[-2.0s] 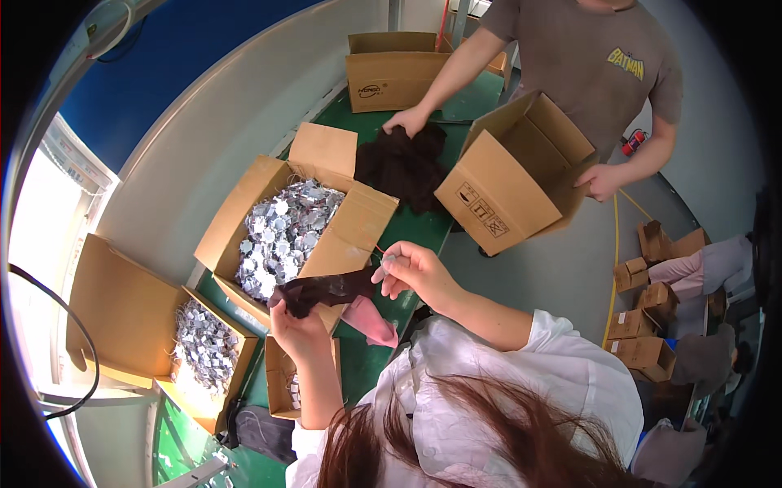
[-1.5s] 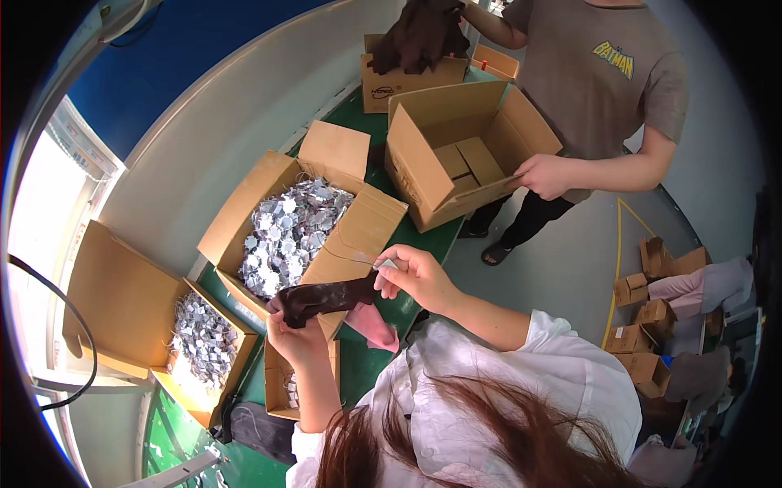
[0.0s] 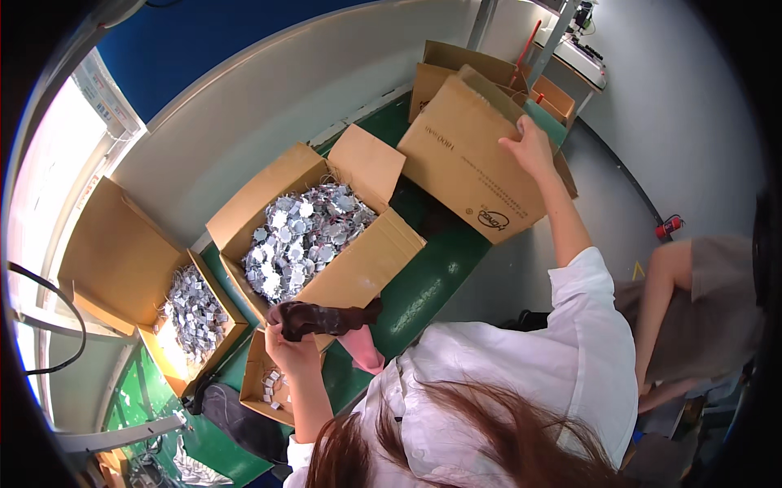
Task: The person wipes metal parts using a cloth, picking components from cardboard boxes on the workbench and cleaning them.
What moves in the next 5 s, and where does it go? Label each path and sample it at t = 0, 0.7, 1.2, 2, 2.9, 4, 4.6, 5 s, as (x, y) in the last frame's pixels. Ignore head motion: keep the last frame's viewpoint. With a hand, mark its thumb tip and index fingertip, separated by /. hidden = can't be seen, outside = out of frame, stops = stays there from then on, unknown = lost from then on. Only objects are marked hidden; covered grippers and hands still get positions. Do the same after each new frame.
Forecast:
dark brown wiping cloth: (320, 318) (321, 313) (305, 311) (292, 329) (284, 321) (280, 323) (295, 320) (295, 323)
small square component with wires: hidden (370, 122) (326, 287) (317, 328) (322, 319) (348, 308) (327, 314) (332, 319)
empty open cardboard box: (479, 156) (407, 127) stops
left hand: (277, 327)/(279, 307) (287, 324)/(288, 306) (299, 318)/(290, 293) (294, 332)/(290, 310) (268, 322)/(262, 303) (239, 317)/(240, 302) (308, 327)/(306, 311) (291, 326)/(284, 315)
right hand: (501, 144)/(515, 132) (350, 130)/(366, 133) (323, 291)/(310, 287) (309, 333)/(315, 321) (322, 307)/(316, 310) (343, 301)/(342, 309) (317, 317)/(323, 308) (324, 324)/(331, 314)

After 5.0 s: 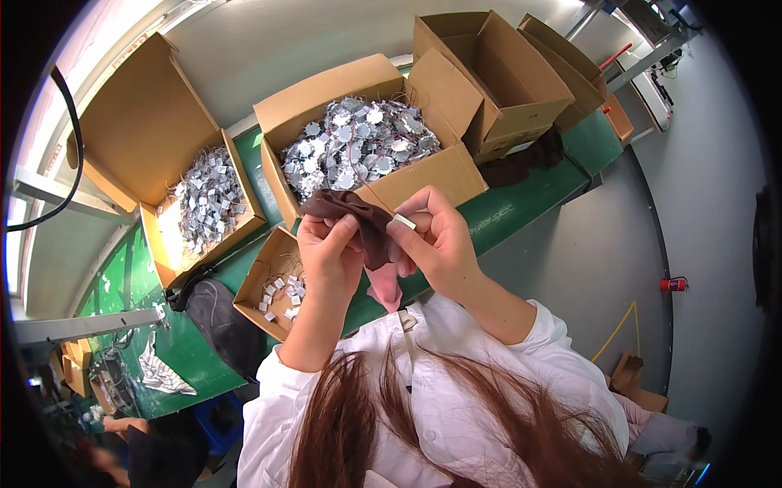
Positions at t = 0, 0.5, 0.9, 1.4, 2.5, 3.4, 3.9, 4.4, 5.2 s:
dark brown wiping cloth: (356, 217) (343, 228) (373, 225) (365, 265) (468, 189) (438, 216) (382, 244) (381, 249) (386, 244)
small square component with wires: (404, 223) (467, 207) (292, 292) hidden hidden hidden hidden hidden hidden
star-shaped metal plate: hidden hidden hidden hidden (297, 179) (309, 158) (354, 209) (366, 223) (364, 230)
left hand: (351, 219)/(345, 205) (321, 215)/(324, 202) (375, 260)/(379, 249) (351, 270)/(360, 254) (304, 183)/(299, 175) (300, 156)/(312, 146) (340, 230)/(362, 183) (377, 249)/(369, 204) (370, 252)/(365, 256)
right hand: (395, 226)/(404, 218) (459, 204)/(458, 197) (294, 286)/(288, 265) (384, 259)/(381, 250) (474, 159)/(462, 161) (445, 193)/(434, 197) (394, 208)/(368, 200) (374, 213)/(359, 220) (381, 216)/(380, 218)

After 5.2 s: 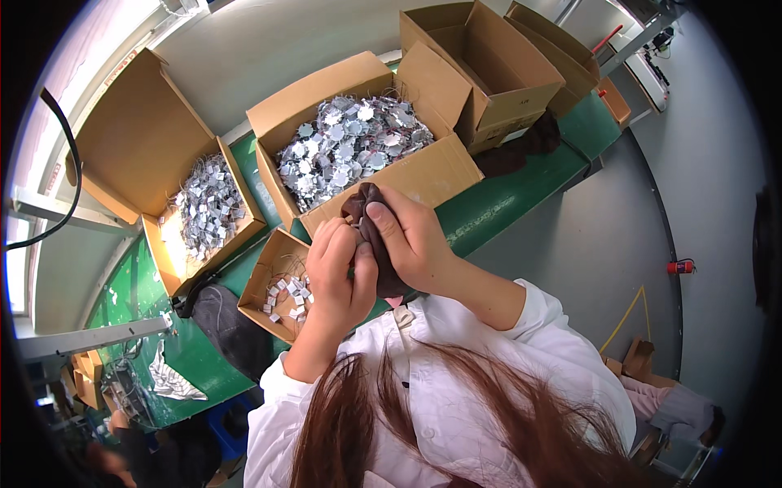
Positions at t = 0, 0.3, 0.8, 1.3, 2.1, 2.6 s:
dark brown wiping cloth: (376, 238) (393, 201) (374, 231) (363, 226) (373, 230) (390, 212)
star-shaped metal plate: (356, 226) (362, 223) (357, 221) (348, 218) (357, 223) (340, 215)
left hand: (362, 247)/(357, 251) (348, 246)/(345, 253) (354, 230)/(359, 253) (345, 229)/(357, 234) (360, 240)/(354, 251) (326, 230)/(341, 238)
right hand: (369, 210)/(370, 212) (410, 171)/(402, 179) (365, 206)/(364, 199) (359, 216)/(353, 191) (363, 208)/(358, 203) (414, 174)/(383, 183)

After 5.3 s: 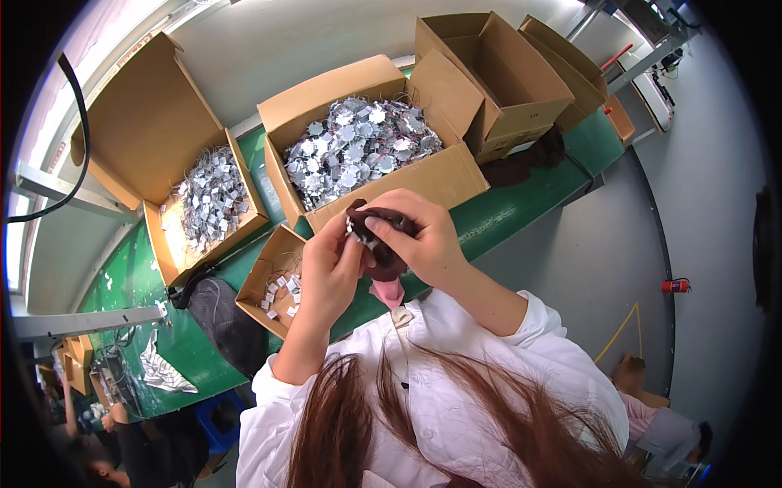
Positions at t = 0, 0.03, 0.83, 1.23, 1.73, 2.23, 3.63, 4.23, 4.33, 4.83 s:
dark brown wiping cloth: (384, 237) (384, 238) (361, 224) (363, 228) (376, 234) (380, 233) (424, 232) (429, 238) (432, 238) (422, 243)
star-shaped metal plate: (356, 229) (356, 231) (353, 234) (350, 234) (349, 219) (350, 212) (344, 188) hidden hidden hidden
left hand: (363, 229)/(370, 219) (365, 232)/(375, 221) (329, 221)/(362, 212) (341, 236)/(357, 231) (322, 228)/(345, 227) (331, 217)/(356, 208) (323, 188)/(341, 186) (342, 132)/(340, 141) (334, 159)/(328, 162) (355, 187)/(337, 169)
right hand: (376, 219)/(370, 209) (375, 222)/(368, 210) (362, 221)/(351, 197) (357, 215)/(350, 202) (361, 224)/(353, 215) (355, 225)/(352, 216) (413, 210)/(415, 205) (429, 204)/(428, 206) (428, 206)/(428, 208) (417, 216)/(417, 219)

